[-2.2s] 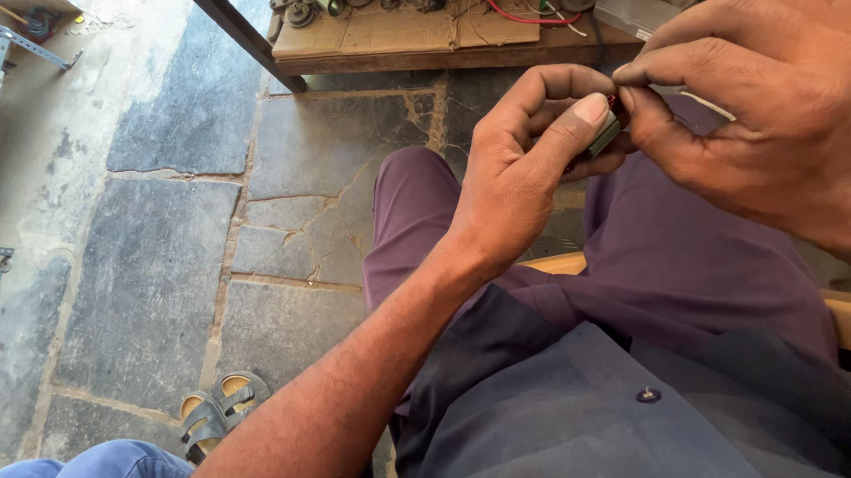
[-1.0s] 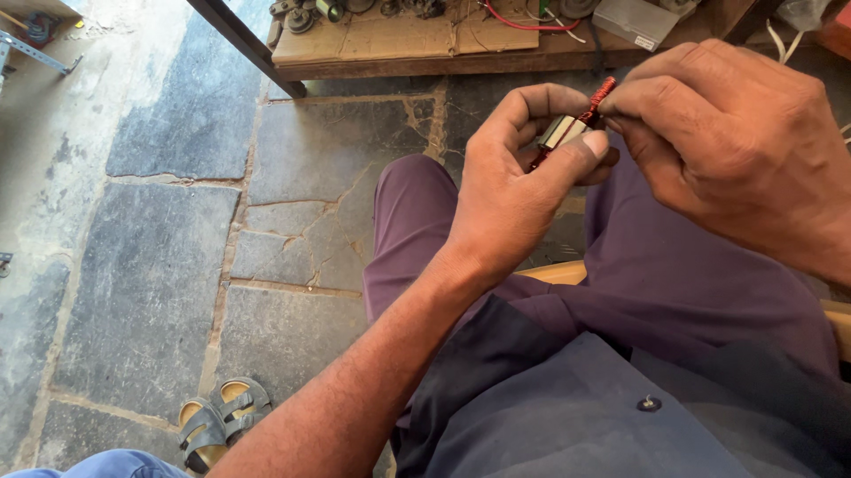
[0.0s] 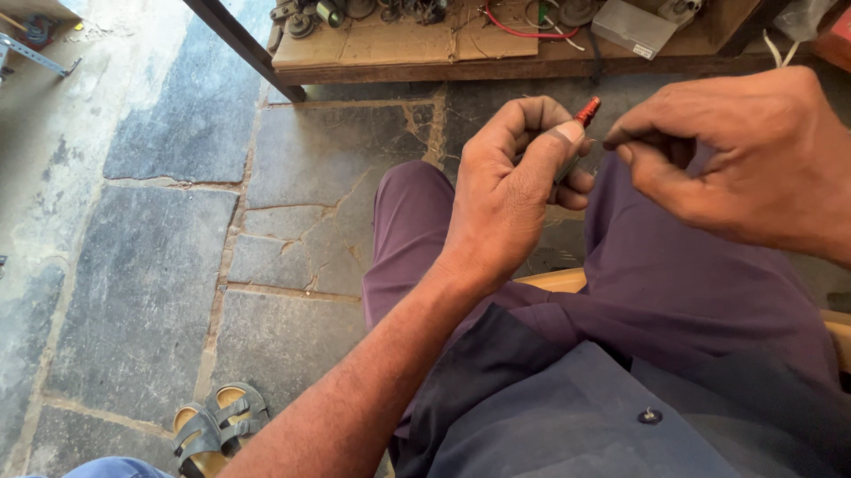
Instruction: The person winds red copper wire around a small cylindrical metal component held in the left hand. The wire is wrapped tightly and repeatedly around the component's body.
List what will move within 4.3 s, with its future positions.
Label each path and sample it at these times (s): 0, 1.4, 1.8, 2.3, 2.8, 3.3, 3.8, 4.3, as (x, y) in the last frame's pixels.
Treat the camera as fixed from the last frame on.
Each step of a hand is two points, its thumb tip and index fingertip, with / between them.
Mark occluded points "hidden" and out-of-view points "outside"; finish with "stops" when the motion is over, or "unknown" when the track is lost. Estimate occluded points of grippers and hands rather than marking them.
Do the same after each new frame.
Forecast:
small metal motor armature with red copper windings: (561, 154) (554, 126) (578, 126) (577, 119) (578, 123) (578, 125) (567, 117) (582, 127)
thin red copper wire strand: (598, 139) (607, 62) (651, 77) (613, 102) (615, 105) (612, 103) (599, 96) (612, 99)
left hand: (564, 129)/(576, 129) (542, 117)/(553, 83) (583, 129)/(582, 86) (606, 147)/(579, 91) (608, 151)/(585, 96) (607, 150)/(587, 97) (596, 142)/(573, 92) (616, 157)/(582, 86)
right hand: (631, 150)/(621, 129) (678, 52)/(649, 39) (695, 71)/(655, 64) (636, 100)/(636, 93) (635, 109)/(637, 110) (626, 107)/(632, 109) (633, 98)/(614, 94) (617, 117)/(625, 103)

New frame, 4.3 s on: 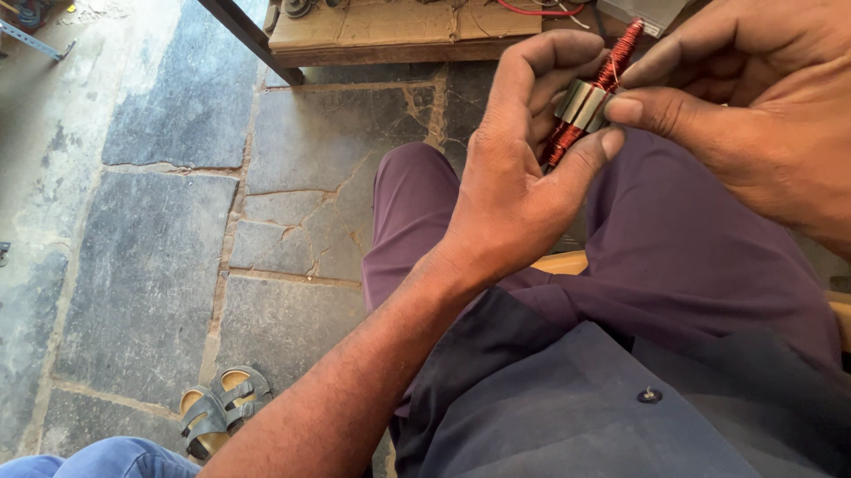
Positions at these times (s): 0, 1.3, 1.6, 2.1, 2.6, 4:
small metal motor armature with red copper windings: (584, 105) (557, 142) (555, 138) (540, 128) (552, 110) (582, 134)
thin red copper wire strand: (616, 74) (601, 94) (604, 91) (612, 76) (610, 62) (602, 113)
left hand: (619, 136)/(584, 61) (548, 116)/(552, 58) (554, 108)/(551, 49) (534, 99)/(542, 53) (532, 102)/(556, 56) (600, 143)/(582, 53)
right hand: (620, 93)/(629, 78) (627, 85)/(641, 70) (637, 86)/(658, 77) (658, 75)/(668, 56) (661, 69)/(681, 27) (619, 115)/(625, 97)

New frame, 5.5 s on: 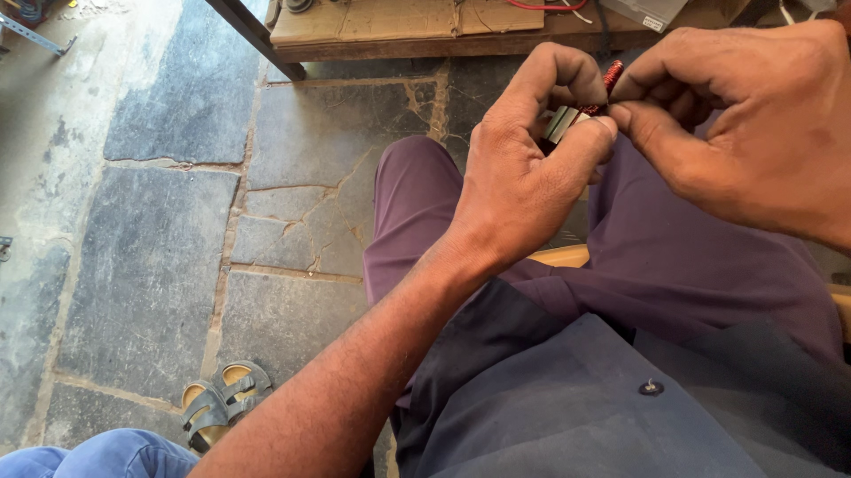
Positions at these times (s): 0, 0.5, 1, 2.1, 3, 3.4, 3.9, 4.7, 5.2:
small metal motor armature with red copper windings: (565, 125) (565, 133) (562, 115) (611, 130) (609, 126) (573, 88) (581, 96) (593, 97) (593, 100)
thin red copper wire strand: (602, 108) (610, 111) (624, 75) (628, 102) (616, 102) (633, 28) (639, 49) (625, 38) (623, 78)
left hand: (602, 121)/(593, 101) (599, 132)/(601, 118) (549, 101)/(566, 73) (606, 122)/(572, 36) (613, 129)/(570, 49) (581, 83)/(561, 35) (597, 97)/(578, 58) (627, 110)/(594, 67) (625, 117)/(600, 64)
right hand: (619, 106)/(622, 87) (629, 112)/(626, 107) (675, 60)/(678, 68) (650, 83)/(618, 85) (629, 83)/(606, 81) (682, 26)/(659, 13) (643, 55)/(630, 34) (647, 48)/(639, 43) (636, 78)/(643, 71)

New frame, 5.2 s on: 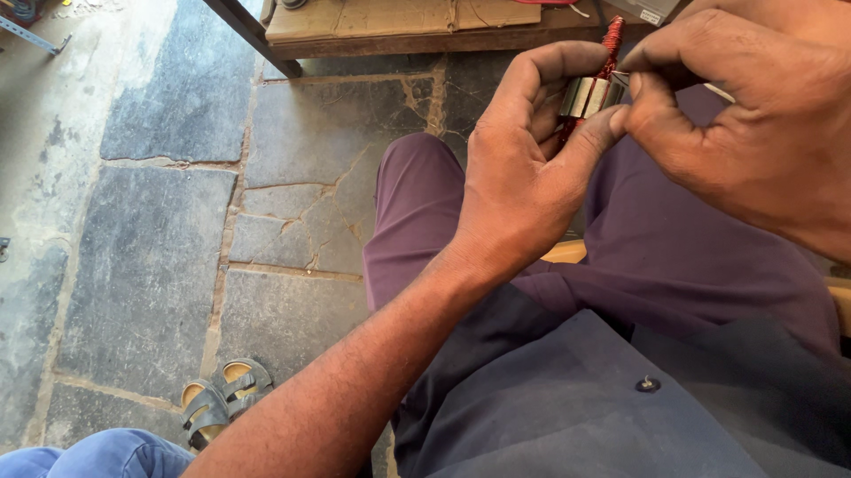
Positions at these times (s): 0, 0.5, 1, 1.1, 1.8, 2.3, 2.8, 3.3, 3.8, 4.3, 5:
small metal motor armature with red copper windings: (590, 98) (586, 97) (581, 97) (585, 99) (600, 99) (611, 102) (605, 128) (592, 142) (594, 152) (592, 159) (563, 105)
thin red copper wire strand: (621, 76) (614, 75) (611, 71) (612, 70) (636, 83) (628, 79) (628, 95) (628, 109) (628, 121) (638, 113) (559, 67)
left hand: (622, 115)/(597, 62) (621, 116)/(596, 68) (620, 114)/(595, 56) (621, 119)/(600, 58) (629, 119)/(604, 70) (624, 117)/(610, 75) (605, 105)/(607, 105) (616, 122)/(611, 114) (618, 149)/(612, 137) (623, 157)/(612, 140) (539, 80)/(553, 44)
right hand: (633, 76)/(641, 69) (636, 74)/(634, 63) (624, 83)/(641, 55) (621, 82)/(640, 62) (663, 16)/(634, 5) (636, 62)/(624, 47) (637, 90)/(618, 81) (641, 104)/(623, 101) (645, 103)/(636, 111) (661, 90)/(652, 101) outside/(701, 12)

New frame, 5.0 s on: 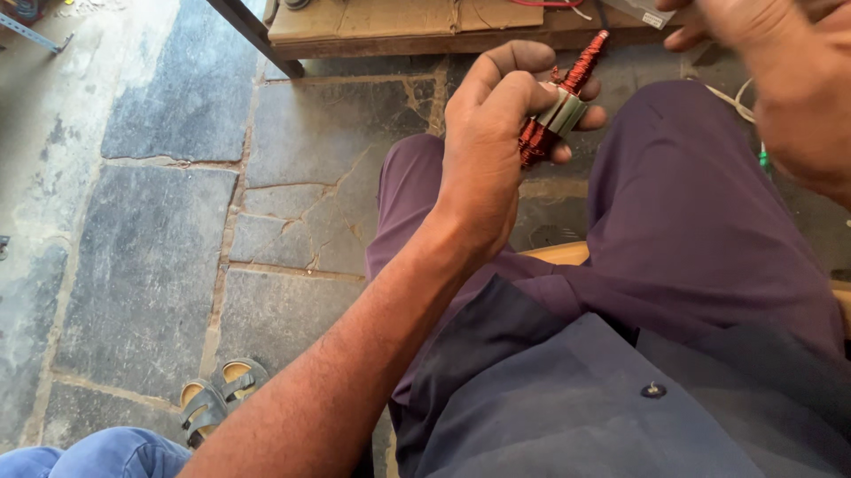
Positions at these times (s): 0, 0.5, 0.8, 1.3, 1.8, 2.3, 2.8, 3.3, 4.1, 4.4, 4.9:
small metal motor armature with red copper windings: (560, 110) (573, 129) (582, 146) (579, 152) (570, 140) (578, 135) (585, 139) (595, 147) (577, 160) (564, 154) (563, 150)
thin red copper wire strand: (556, 73) (598, 116) (614, 125) (609, 125) (602, 97) (597, 107) (603, 116) (616, 121) (609, 136) (595, 130) (597, 122)
left hand: (536, 86)/(550, 51) (592, 129)/(573, 76) (614, 149)/(592, 123) (615, 156)/(589, 122) (604, 142)/(585, 106) (600, 148)/(582, 104) (607, 157)/(592, 110) (618, 161)/(601, 118) (622, 152)/(592, 125) (608, 144)/(579, 128) (605, 138)/(575, 124)
right hand: (738, 7)/(693, 21) (620, 116)/(612, 103) (632, 110)/(624, 107) (625, 104)/(603, 116) (624, 71)/(636, 54) (607, 122)/(617, 90) (604, 111)/(615, 98) (650, 83)/(615, 65) (641, 113)/(629, 105) (631, 108)/(625, 100) (625, 94)/(629, 89)

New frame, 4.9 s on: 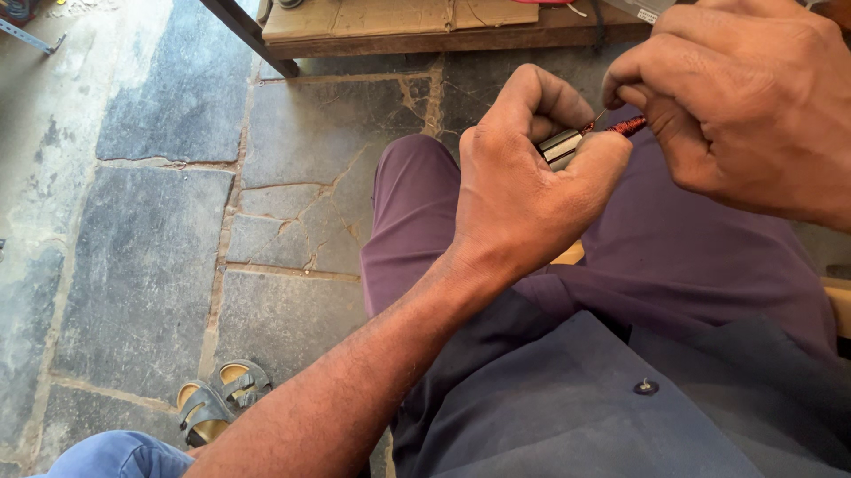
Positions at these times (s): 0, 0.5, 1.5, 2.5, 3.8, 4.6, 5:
small metal motor armature with red copper windings: (562, 147) (557, 140) (564, 140) (569, 124) (583, 119) stops
thin red copper wire strand: (597, 118) (602, 105) (600, 114) (602, 99) (612, 95) stops
left hand: (606, 134)/(575, 121) (596, 127)/(567, 114) (607, 125)/(578, 111) (598, 128)/(582, 93) (599, 131)/(595, 106) stops
right hand: (627, 90)/(630, 84) (637, 80)/(635, 66) (622, 107)/(630, 93) (607, 110)/(620, 82) (624, 101)/(635, 76) (618, 103)/(621, 68) (622, 104)/(629, 77)

